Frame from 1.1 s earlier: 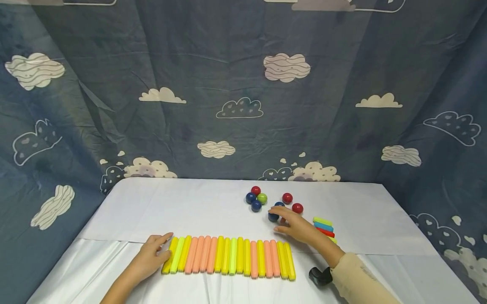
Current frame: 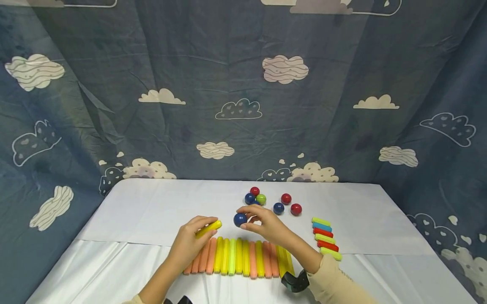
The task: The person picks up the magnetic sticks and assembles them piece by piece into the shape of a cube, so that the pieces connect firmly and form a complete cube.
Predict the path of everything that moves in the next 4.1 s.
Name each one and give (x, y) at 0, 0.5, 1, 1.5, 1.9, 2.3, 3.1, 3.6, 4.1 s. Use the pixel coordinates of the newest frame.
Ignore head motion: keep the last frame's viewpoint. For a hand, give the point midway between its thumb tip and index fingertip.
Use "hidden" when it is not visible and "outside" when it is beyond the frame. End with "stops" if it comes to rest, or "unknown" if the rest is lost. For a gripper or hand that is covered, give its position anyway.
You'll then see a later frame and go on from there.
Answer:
long yellow magnetic stick: (208, 230) (217, 234) (215, 220) (212, 219) (210, 219) (212, 221) (217, 226) (216, 242) (209, 244)
dark blue magnetic ball: (240, 220) (235, 222) (224, 205) (220, 205) (218, 207) (220, 209) (225, 214) (220, 217) (209, 214)
long yellow magnetic stick: (290, 263) (290, 263) (290, 263) (289, 261) (287, 254) (272, 234) (249, 223) (246, 219) (234, 211)
left hand: (224, 224) (234, 224) (229, 208) (226, 207) (225, 206) (227, 207) (233, 213) (237, 214) (227, 209)
right hand: (246, 218) (242, 221) (272, 225) (289, 252) (288, 250) (273, 230) (256, 223) (255, 219) (279, 204)

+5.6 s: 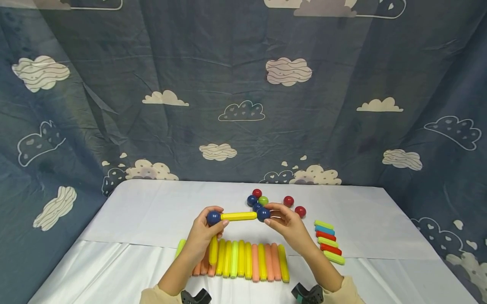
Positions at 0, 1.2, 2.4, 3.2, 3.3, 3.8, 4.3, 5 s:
long yellow magnetic stick: (213, 248) (211, 247) (223, 233) (235, 227) stops
dark blue magnetic ball: (214, 218) (210, 217) (214, 210) (215, 218) (216, 221) (216, 228) stops
long yellow magnetic stick: (239, 216) (235, 214) (237, 203) (225, 201) (223, 203) (220, 205) (220, 208) (218, 209)
dark blue magnetic ball: (263, 215) (260, 212) (260, 196) (233, 182) (230, 184) (224, 185) (224, 185) (219, 185)
long yellow magnetic stick: (284, 263) (284, 263) (270, 217) (251, 193) (248, 193) (243, 190) stops
left hand: (233, 215) (229, 213) (226, 206) (226, 216) (226, 219) (228, 210) (239, 184) (235, 182)
right hand: (271, 213) (284, 255) (272, 212) (254, 191) (252, 191) (246, 189) (247, 188) (262, 208)

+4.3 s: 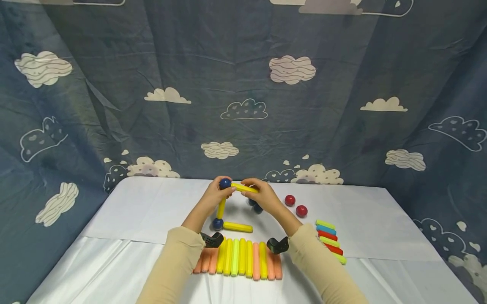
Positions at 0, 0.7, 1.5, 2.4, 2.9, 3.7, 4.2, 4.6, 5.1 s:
long yellow magnetic stick: (238, 227) (238, 225) (238, 224) (224, 224) (222, 228) (222, 228) (225, 221) (232, 221) (232, 227)
dark blue magnetic ball: (218, 225) (217, 226) (217, 225) (204, 224) (201, 227) hidden hidden hidden (212, 226)
long yellow magnetic stick: (221, 207) (219, 207) (219, 205) (207, 204) (205, 209) (205, 205) (205, 204) (211, 204) (212, 212)
dark blue magnetic ball: (225, 183) (221, 183) (219, 183) (208, 186) (206, 194) (206, 194) (206, 194) (211, 195) (212, 196)
long yellow magnetic stick: (244, 188) (242, 187) (239, 184) (227, 190) (224, 198) (223, 199) (223, 198) (228, 198) (229, 198)
dark blue magnetic ball: (257, 209) (261, 209) (259, 185) (244, 193) (241, 202) (241, 202) (241, 200) (246, 200) (247, 201)
dark blue magnetic ball: (252, 202) (252, 202) (252, 202) (252, 202) (252, 202) (257, 205) (253, 207) (250, 220) (252, 225)
left hand: (241, 183) (236, 181) (230, 182) (215, 191) (213, 198) (227, 227) (230, 221) (235, 221) (228, 216)
right hand: (249, 187) (263, 207) (265, 184) (254, 194) (253, 200) (262, 201) (259, 205) (258, 217) (259, 223)

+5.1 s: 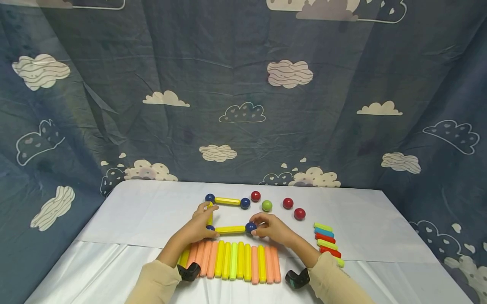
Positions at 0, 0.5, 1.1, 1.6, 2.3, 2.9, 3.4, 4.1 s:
long pink magnetic stick: (275, 264) (275, 264) (275, 263) (272, 236) (251, 207) (248, 210) (248, 212) (252, 213)
right hand: (257, 226) (266, 231) (278, 256) (277, 224) (257, 198) (254, 201) (255, 201) (263, 200)

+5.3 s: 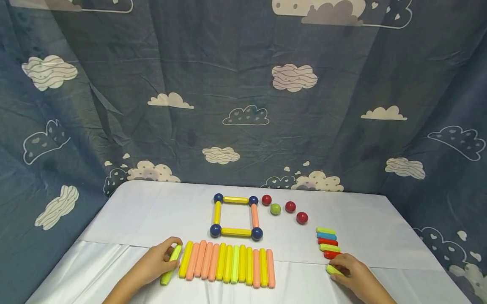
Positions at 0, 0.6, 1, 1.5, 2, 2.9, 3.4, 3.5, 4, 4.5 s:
long light green magnetic stick: (171, 264) (177, 230) (192, 220) (211, 209) (233, 204) (234, 201) (232, 202) (231, 202) (232, 208) (229, 208)
short light green magnetic stick: (335, 271) (303, 243) (270, 225) (253, 222) (248, 219) (249, 221) (247, 221) stops
left hand: (190, 252) (186, 218) (200, 208) (218, 197) (237, 197) (236, 193) (230, 197) (230, 199) (229, 206) (227, 206)
right hand: (334, 270) (305, 238) (275, 220) (258, 217) (254, 219) (246, 206) (241, 205) (242, 206) (240, 209) (240, 210)

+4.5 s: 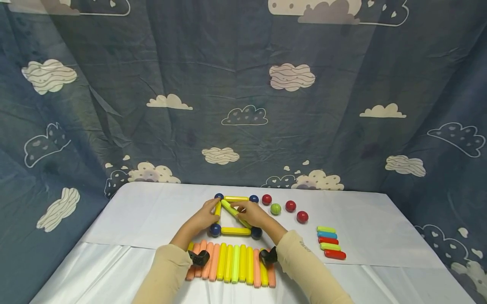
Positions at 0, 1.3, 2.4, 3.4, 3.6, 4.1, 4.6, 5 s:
long yellow magnetic stick: (185, 258) (185, 258) (203, 216) (217, 215) (217, 218) stops
red magnetic ball: (302, 217) (301, 216) (295, 208) (229, 198) (220, 200) stops
left hand: (227, 206) (209, 225) (212, 207) (224, 202) (226, 202) stops
right hand: (240, 210) (293, 209) (299, 205) (238, 196) (229, 199) (248, 210) (273, 252) (272, 256)

